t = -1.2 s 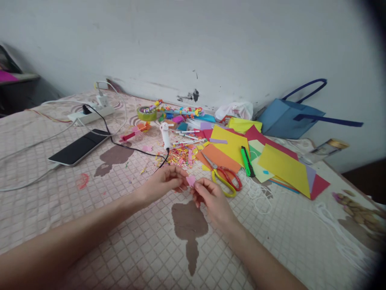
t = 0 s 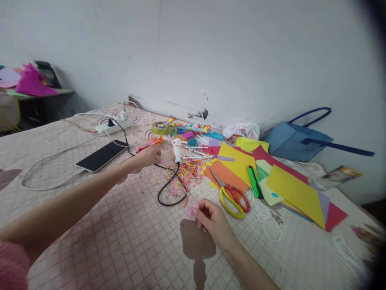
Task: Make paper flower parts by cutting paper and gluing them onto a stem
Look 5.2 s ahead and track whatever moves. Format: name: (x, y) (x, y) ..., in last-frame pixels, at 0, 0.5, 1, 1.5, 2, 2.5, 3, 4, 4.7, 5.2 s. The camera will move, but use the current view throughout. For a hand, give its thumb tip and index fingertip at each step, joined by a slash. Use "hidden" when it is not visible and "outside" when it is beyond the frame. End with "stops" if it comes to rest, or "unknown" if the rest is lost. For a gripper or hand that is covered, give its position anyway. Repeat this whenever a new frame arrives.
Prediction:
pink paper flower: (193, 211) (193, 212) (186, 196) (186, 195) (189, 225) (189, 225) (189, 225) (171, 193) (149, 173) (149, 171)
pink paper flower: hidden hidden (185, 185) (186, 191) (191, 219) (191, 219) (191, 219) (171, 189) (149, 169) (144, 160)
left hand: (160, 160)/(160, 158) (160, 161)/(158, 159) (184, 184)/(184, 181) (188, 193)/(186, 188) (177, 184)/(178, 185) (142, 148)/(140, 147) (163, 172)/(163, 174) (169, 187)/(169, 191) (148, 166)/(147, 169) (142, 158)/(141, 160)
right hand: (193, 209)/(197, 217) (194, 208)/(197, 215) (189, 194)/(192, 197) (188, 193)/(191, 190) (195, 207)/(195, 203) (193, 203)/(193, 208) (196, 198)/(196, 205) (196, 199)/(197, 207) (172, 152)/(175, 153) (173, 149)/(177, 159)

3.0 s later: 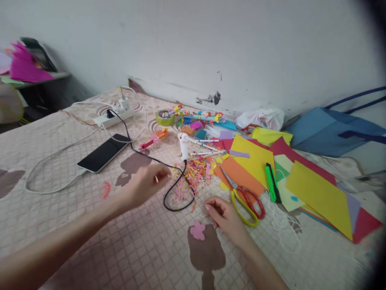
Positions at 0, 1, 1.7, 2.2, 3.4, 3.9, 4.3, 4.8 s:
white hot glue gun: (184, 143) (184, 143) (184, 142) (183, 141) (161, 146) stops
pink paper flower: (198, 233) (178, 200) (153, 175) stops
pink paper flower: (199, 227) (178, 195) (154, 170) (147, 161) (140, 150) stops
left hand: (168, 177)/(168, 178) (176, 193)/(176, 198) (152, 166)/(151, 169) (145, 158)/(144, 160) (137, 150)/(137, 152) stops
right hand: (206, 205)/(205, 211) (206, 206)/(206, 213) (178, 148)/(182, 149) (179, 148)/(184, 159) (158, 153)/(157, 152) (156, 152)/(152, 147) stops

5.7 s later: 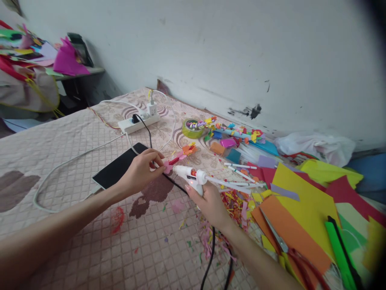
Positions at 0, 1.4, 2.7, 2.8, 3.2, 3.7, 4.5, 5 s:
white hot glue gun: (192, 176) (212, 183) (229, 202) (229, 203) (226, 203) (228, 210) (225, 208) (224, 209)
pink paper flower: (177, 207) (177, 207) (179, 194) (178, 195) (176, 188) (178, 192) (167, 192) (170, 198)
left hand: (164, 167)/(161, 169) (162, 174)/(164, 163) (180, 193)/(180, 195) (179, 194)/(180, 195) (174, 190)/(172, 188) (170, 192)/(176, 194) (170, 188)/(166, 188) (165, 195)/(169, 199)
right hand: (188, 186)/(184, 175) (205, 193)/(200, 195) (220, 211)/(226, 232) (219, 212)/(226, 235) (217, 213)/(225, 236) (218, 221)/(227, 243) (215, 217)/(224, 241) (215, 221)/(223, 245)

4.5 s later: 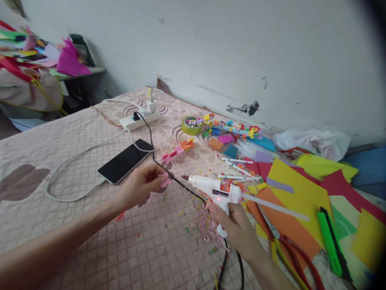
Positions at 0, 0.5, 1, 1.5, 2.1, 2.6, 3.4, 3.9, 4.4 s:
white hot glue gun: (218, 193) (217, 195) (216, 201) (214, 200) (214, 198) (217, 161) stops
pink paper flower: (166, 182) (169, 186) (168, 188) (167, 188) (167, 184) (169, 177) (170, 178) (170, 173) (172, 160)
left hand: (169, 179)/(166, 179) (164, 184)/(167, 187) (161, 189)/(168, 190) (161, 190)/(167, 191) (162, 183)/(166, 185) (167, 178)/(164, 179) (164, 177)/(164, 180) (165, 174)/(165, 175) (163, 159)/(163, 161)
right hand: (209, 204)/(218, 225) (209, 207)/(216, 228) (208, 214)/(210, 232) (207, 216)/(209, 233) (207, 211)/(203, 217) (213, 166)/(213, 171) (176, 182)/(176, 182) (173, 174)/(174, 179) (173, 162)/(178, 165)

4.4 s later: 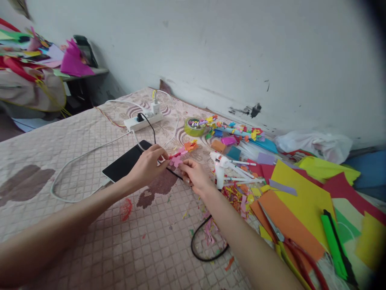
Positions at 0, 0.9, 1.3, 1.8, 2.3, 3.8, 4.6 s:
right hand: (178, 164)/(183, 167) (173, 162)/(178, 164) (172, 162)/(175, 165) (173, 161)/(174, 165) (172, 155)/(174, 164) (177, 166)/(175, 171) (205, 227)/(202, 235)

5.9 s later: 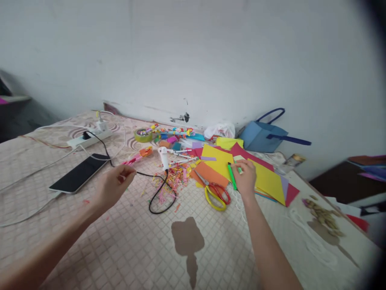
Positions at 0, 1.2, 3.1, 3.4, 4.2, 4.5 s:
stem with pink and orange paper flowers: (138, 157) (138, 157) (132, 150) (132, 155) (132, 160) (132, 160)
left hand: (135, 175)/(134, 174) (121, 165)/(121, 164) (126, 157)/(128, 148) (135, 162)/(127, 150) (161, 171)/(154, 177) (173, 187)/(166, 194)
right hand: (234, 164)/(233, 165) (234, 177)/(231, 184) (225, 180)/(226, 186) (226, 180)/(227, 186) (213, 189)/(217, 186) (211, 194)/(215, 189)

